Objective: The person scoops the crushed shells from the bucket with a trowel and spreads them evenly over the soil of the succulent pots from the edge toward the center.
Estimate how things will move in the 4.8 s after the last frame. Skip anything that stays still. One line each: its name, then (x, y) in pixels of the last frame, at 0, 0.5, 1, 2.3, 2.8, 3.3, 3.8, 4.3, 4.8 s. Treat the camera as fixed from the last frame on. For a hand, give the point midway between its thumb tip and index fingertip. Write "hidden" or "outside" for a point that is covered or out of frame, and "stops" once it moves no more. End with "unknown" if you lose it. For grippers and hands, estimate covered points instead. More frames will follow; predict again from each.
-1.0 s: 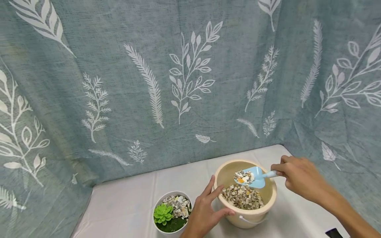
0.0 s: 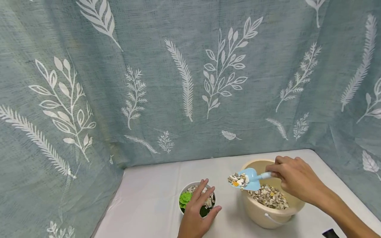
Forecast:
light blue plastic trowel: (253, 178) (231, 188) (219, 195) (216, 190) (218, 185) (233, 175) (270, 178) (288, 181) (276, 184)
left hand: (210, 194) (187, 201) (185, 201) (185, 201) (184, 201) (183, 202) (212, 191) (249, 191) (249, 193)
right hand: (258, 173) (235, 179) (221, 184) (219, 178) (220, 171) (244, 168) (280, 172) (295, 174) (273, 172)

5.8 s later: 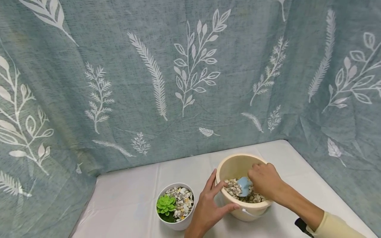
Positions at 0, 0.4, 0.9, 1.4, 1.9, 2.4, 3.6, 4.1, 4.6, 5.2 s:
light blue plastic trowel: (245, 184) (243, 183) (243, 179) (250, 175) (249, 164) (216, 175) (182, 210) stops
left hand: (226, 192) (225, 192) (226, 193) (225, 190) (223, 190) (167, 196) (159, 208) stops
right hand: (245, 181) (251, 178) (248, 174) (255, 170) (255, 158) (220, 167) (191, 195) (189, 195) (183, 193) (185, 190)

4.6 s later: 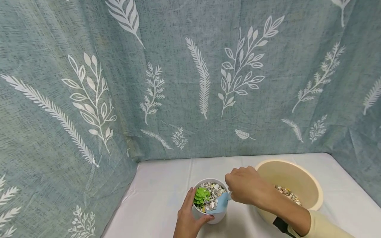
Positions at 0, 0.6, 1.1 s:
light blue plastic trowel: (222, 202) (224, 203) (242, 189)
right hand: (224, 187) (226, 185) (258, 179)

